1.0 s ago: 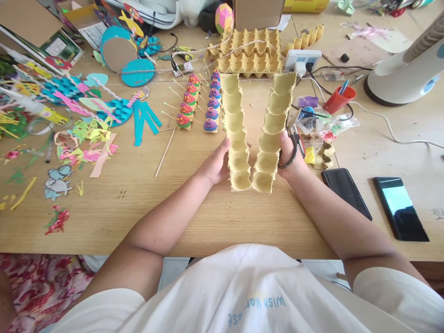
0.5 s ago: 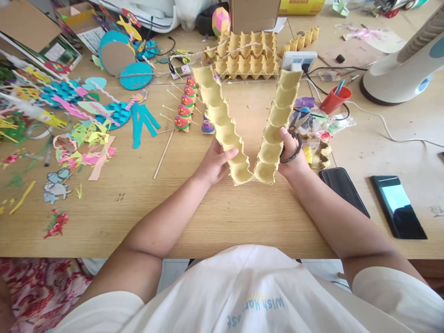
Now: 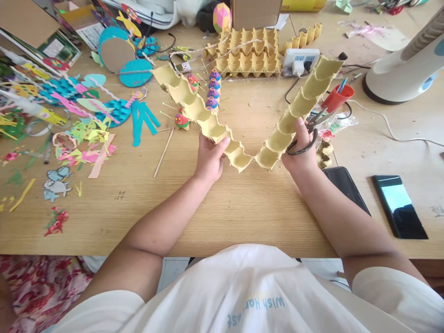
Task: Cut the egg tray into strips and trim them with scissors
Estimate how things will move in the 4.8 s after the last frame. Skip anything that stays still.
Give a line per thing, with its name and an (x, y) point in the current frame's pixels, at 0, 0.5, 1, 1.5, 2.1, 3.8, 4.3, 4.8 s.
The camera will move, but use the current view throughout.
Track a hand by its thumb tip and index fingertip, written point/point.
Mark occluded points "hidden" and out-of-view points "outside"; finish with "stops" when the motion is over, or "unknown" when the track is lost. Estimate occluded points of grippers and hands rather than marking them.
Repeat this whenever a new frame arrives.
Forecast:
yellow egg tray strip: (201, 116) (200, 118) (238, 130) (238, 131) (182, 115) (193, 123) stops
yellow egg tray strip: (297, 113) (301, 112) (269, 130) (259, 124) (199, 97) (206, 104) stops
black-handled scissors: (310, 128) (313, 128) (289, 134) (280, 137) (261, 155) (254, 167) stops
left hand: (230, 136)/(211, 115) (228, 134)/(210, 115) (245, 153)/(244, 135) (256, 161)/(254, 140) (214, 124)/(206, 114) (211, 119)/(214, 118) unknown
right hand: (301, 119)/(282, 112) (306, 115)/(294, 108) (277, 124)/(266, 130) (268, 136)/(266, 126) (248, 163)/(251, 152) (244, 175)/(246, 162) (245, 176)/(247, 165) (244, 178)/(247, 166)

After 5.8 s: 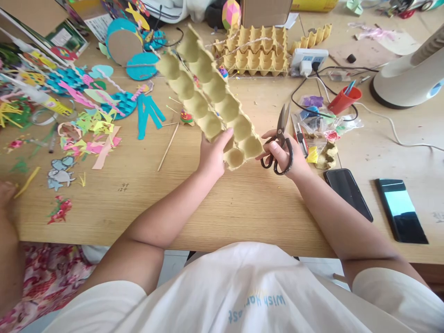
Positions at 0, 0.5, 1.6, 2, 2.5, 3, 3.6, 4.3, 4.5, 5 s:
yellow egg tray strip: (199, 108) (223, 97) (232, 85) (215, 80) (236, 104) (252, 114) (252, 116) (247, 113) stops
yellow egg tray strip: (221, 95) (296, 81) (282, 78) (282, 72) (286, 98) (294, 73) (266, 46) (266, 46) (267, 46) (267, 43)
black-handled scissors: (280, 141) (277, 156) (274, 152) (282, 140) (291, 136) (308, 110) (295, 62) (288, 104) (272, 80) (277, 77)
left hand: (231, 125)/(216, 111) (244, 138)/(238, 114) (255, 154)/(229, 116) (247, 149)/(222, 115) (254, 159)/(241, 130) (261, 167)/(250, 136) (262, 166)/(250, 135) (261, 164)/(251, 137) stops
right hand: (266, 144)/(262, 140) (256, 156)/(263, 147) (256, 149)/(261, 137) (263, 143)/(268, 134) (274, 130)/(280, 134) (289, 108)/(292, 113) (284, 39)/(291, 56) (269, 104)/(280, 100) (266, 90)/(268, 78) unknown

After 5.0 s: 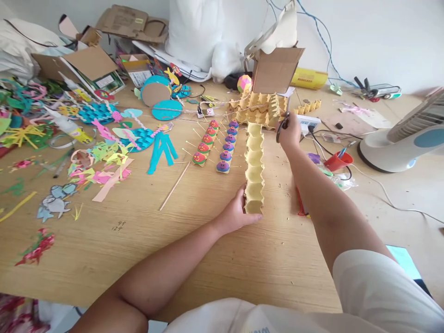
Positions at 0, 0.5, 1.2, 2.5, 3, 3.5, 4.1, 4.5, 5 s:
yellow egg tray strip: (255, 167) (254, 167) (253, 160) (273, 218) (258, 175) (262, 171) (262, 160) (270, 144) (254, 141)
black-handled scissors: (279, 135) (282, 133) (280, 203) (302, 190) (301, 194) (283, 207) (285, 198) (289, 193) (276, 200)
left hand: (264, 217)/(255, 187) (264, 216)/(255, 186) (262, 216)/(255, 183) (265, 222)/(277, 220) (260, 209)/(254, 180) (261, 209)/(254, 179) (265, 215)/(260, 185) (274, 193)/(262, 165) (265, 181)/(260, 171)

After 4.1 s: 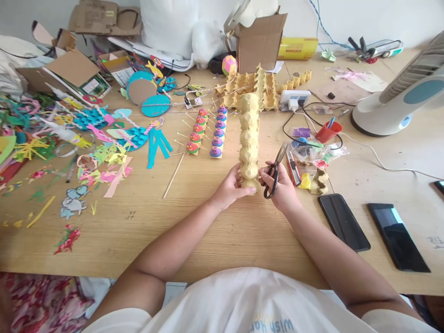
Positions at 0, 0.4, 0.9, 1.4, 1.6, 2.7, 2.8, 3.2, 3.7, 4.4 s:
yellow egg tray strip: (249, 139) (256, 122) (239, 122) (241, 121) (247, 120) (245, 119) (244, 119) (244, 119) (229, 104) (225, 104)
black-handled scissors: (274, 171) (278, 167) (268, 176) (265, 174) (263, 175) (262, 173) (261, 174) (267, 173) (265, 170) (260, 173)
left hand: (257, 189)/(251, 164) (263, 168)/(253, 145) (253, 158)/(250, 150) (249, 155)/(248, 149) (248, 155)/(249, 150) (244, 152)/(246, 147) (244, 152)/(246, 148) (247, 153)/(247, 150) (251, 158)/(244, 142) (251, 159)/(242, 139)
right hand: (261, 173)/(267, 164) (268, 165)/(271, 160) (260, 179)/(264, 169) (260, 180)/(263, 169) (259, 181)/(262, 169) (256, 178)/(261, 168) (256, 178)/(261, 168) (258, 174)/(265, 170) (259, 176)/(265, 166) (260, 180)/(261, 171)

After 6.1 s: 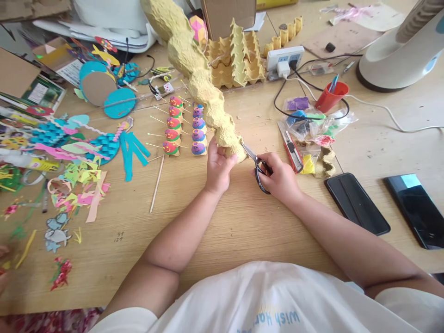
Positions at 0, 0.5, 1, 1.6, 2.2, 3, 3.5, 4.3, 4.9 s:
yellow egg tray strip: (201, 83) (211, 85) (218, 88) (220, 88) (220, 88) (219, 90) (219, 90) (243, 94) (248, 95)
left hand: (237, 154)/(225, 131) (234, 154)/(222, 129) (232, 153)/(223, 131) (232, 151)/(225, 132) (233, 151)/(225, 131) (231, 149)/(224, 130) (231, 149)/(227, 133) (216, 147)/(219, 131) (214, 146)/(220, 128)
right hand: (253, 171)/(255, 160) (247, 173)/(253, 166) (246, 175)/(256, 168) (243, 176)/(254, 167) (244, 176)/(253, 167) (243, 173)/(253, 168) (244, 175)/(253, 168) stops

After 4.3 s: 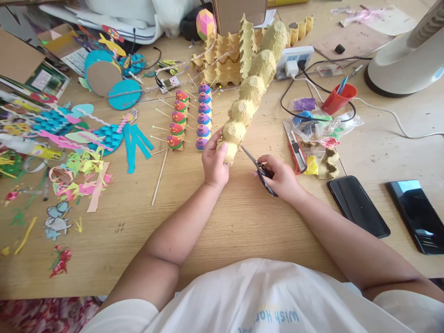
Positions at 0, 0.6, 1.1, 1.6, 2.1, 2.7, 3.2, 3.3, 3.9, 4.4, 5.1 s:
yellow egg tray strip: (253, 92) (258, 92) (259, 93) (255, 110) (265, 137) (281, 147) (281, 147) (282, 148) (281, 147) (280, 145) (278, 146)
left hand: (222, 143)/(225, 128) (220, 142)/(226, 124) (220, 141)/(224, 127) (222, 137)/(223, 128) (223, 137)/(216, 124) (225, 135)/(220, 122) (230, 138)/(224, 123) (231, 138)/(226, 123) stops

